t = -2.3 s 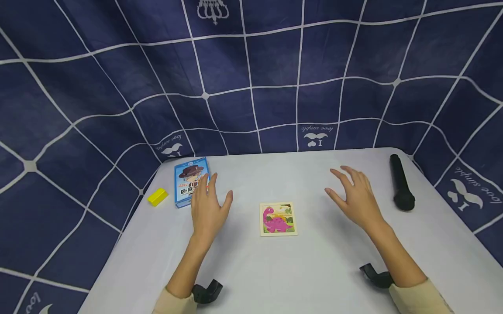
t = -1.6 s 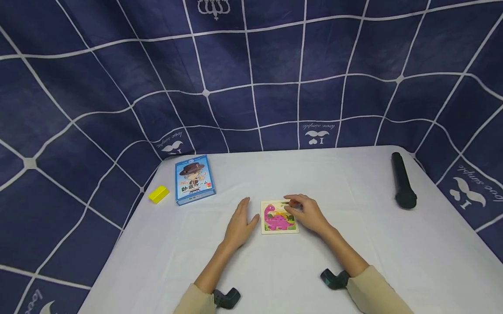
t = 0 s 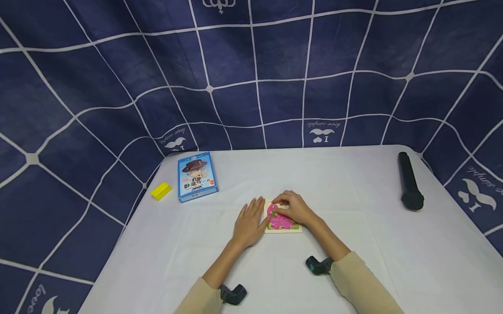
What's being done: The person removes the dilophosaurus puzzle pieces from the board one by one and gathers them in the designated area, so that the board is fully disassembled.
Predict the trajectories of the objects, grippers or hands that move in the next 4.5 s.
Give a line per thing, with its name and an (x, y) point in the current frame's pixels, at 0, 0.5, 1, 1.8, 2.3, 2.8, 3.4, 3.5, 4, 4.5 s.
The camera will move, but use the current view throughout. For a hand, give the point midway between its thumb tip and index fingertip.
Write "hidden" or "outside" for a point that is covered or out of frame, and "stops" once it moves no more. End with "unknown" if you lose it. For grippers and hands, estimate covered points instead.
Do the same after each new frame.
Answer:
puzzle piece with pink dinosaur head: (271, 208) (272, 207) (272, 206) (288, 202) (316, 198) stops
right hand: (270, 210) (270, 208) (270, 208) (288, 202) (317, 199) (318, 201) (303, 201) (296, 202) (283, 207) (281, 208)

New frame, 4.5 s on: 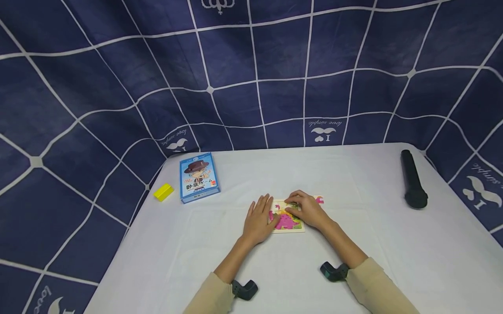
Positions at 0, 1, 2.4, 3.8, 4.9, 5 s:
cream puzzle piece with small pink patch: (283, 206) (282, 205) (290, 197) (332, 199) stops
right hand: (283, 208) (283, 207) (293, 198) (337, 199) (294, 206) (294, 206)

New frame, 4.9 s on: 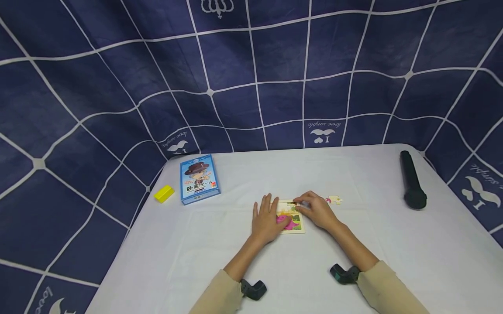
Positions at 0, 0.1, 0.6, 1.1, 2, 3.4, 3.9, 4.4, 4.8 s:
cream puzzle piece with dark green leaves: (293, 206) (293, 206) (294, 206) (294, 206) (296, 205) (351, 200) stops
right hand: (293, 207) (293, 207) (292, 209) (292, 209) (294, 204) (355, 200) (356, 200) (333, 200) (297, 203)

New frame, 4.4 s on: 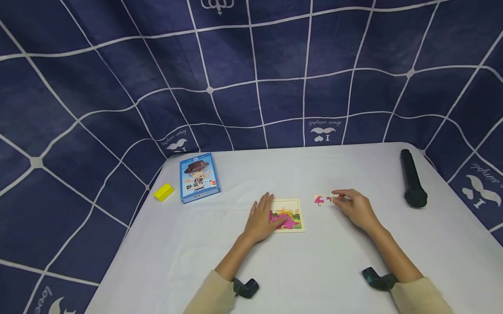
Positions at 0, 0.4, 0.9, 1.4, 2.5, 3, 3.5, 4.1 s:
puzzle piece with pink dinosaur neck: (274, 214) (274, 214) (274, 214) (273, 215) (274, 213) (292, 204) (319, 211) (320, 211)
left hand: (277, 208) (269, 207) (268, 211) stops
right hand: (334, 199) (298, 201) (275, 213) (274, 217) (275, 215) (295, 205) (322, 212) (323, 212)

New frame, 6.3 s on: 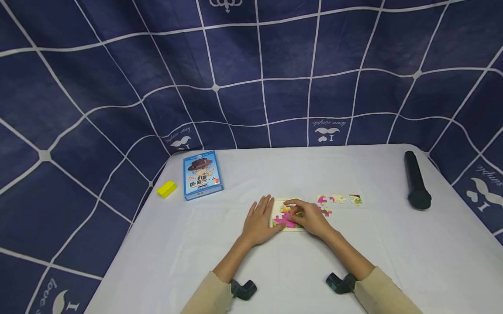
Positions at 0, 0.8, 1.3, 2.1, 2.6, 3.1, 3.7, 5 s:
pink and yellow puzzle piece: (287, 212) (317, 206) (341, 210) stops
right hand: (284, 213) (316, 205) (342, 210) (343, 212) (318, 207) (298, 216) (298, 216) (302, 211)

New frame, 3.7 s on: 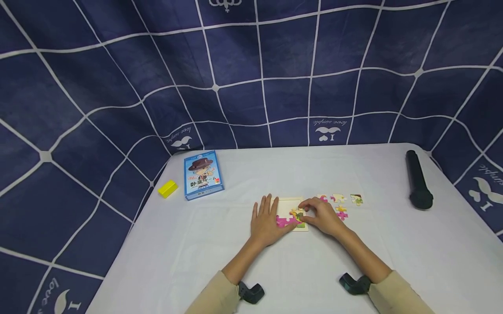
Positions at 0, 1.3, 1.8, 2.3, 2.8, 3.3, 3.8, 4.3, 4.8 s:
green and yellow puzzle piece: (298, 214) (300, 209) (342, 206) (359, 212) stops
right hand: (298, 215) (302, 211) (347, 209) (365, 213) (364, 215) (357, 207) (307, 209) (276, 222) (275, 224)

